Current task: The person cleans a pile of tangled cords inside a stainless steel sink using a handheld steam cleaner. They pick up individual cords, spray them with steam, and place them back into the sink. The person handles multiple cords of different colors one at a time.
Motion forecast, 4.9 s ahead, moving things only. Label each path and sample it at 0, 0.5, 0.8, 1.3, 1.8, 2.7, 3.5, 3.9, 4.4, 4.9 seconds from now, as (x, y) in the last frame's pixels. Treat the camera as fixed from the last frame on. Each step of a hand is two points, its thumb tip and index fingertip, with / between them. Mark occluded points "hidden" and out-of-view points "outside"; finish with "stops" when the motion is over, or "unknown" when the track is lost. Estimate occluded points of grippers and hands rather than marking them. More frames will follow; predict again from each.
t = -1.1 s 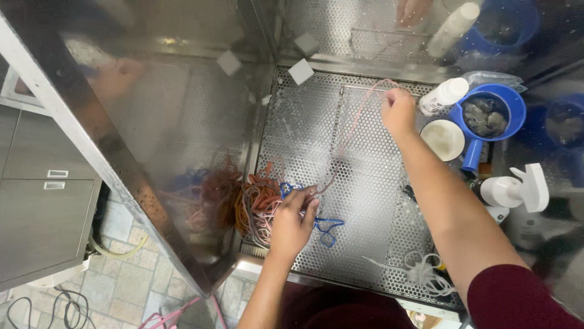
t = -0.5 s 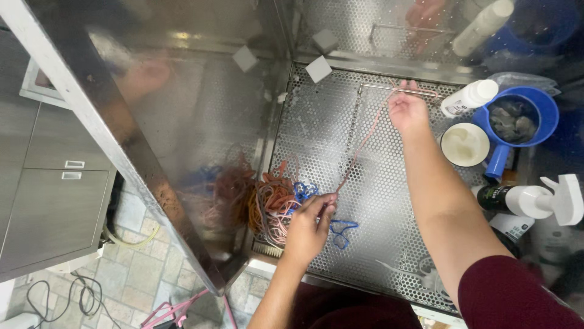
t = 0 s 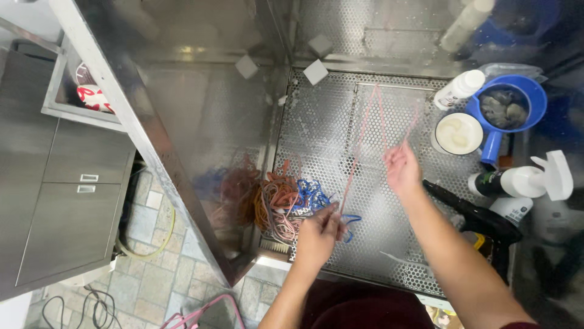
pink shoelace cord: (363, 128) (371, 135) (371, 156) (367, 160) (361, 155) (363, 159) (363, 137) (363, 137) hidden hidden
left hand: (338, 214)/(339, 205) (349, 235)/(357, 241) (359, 248)/(367, 252) (353, 262)/(359, 264) (342, 261)/(346, 263) (344, 276)/(348, 277) (340, 270)/(339, 258) (256, 279)/(260, 276) (134, 245)/(146, 236) (21, 235)/(37, 221)
right hand: (406, 144)/(399, 150) (384, 246)/(384, 235) (382, 273)/(377, 269) (363, 280)/(359, 274) (351, 259)/(350, 255) (354, 257)/(351, 255) (372, 231)/(384, 215) (281, 297)/(282, 292) (156, 214)/(154, 208) (43, 174)/(48, 174)

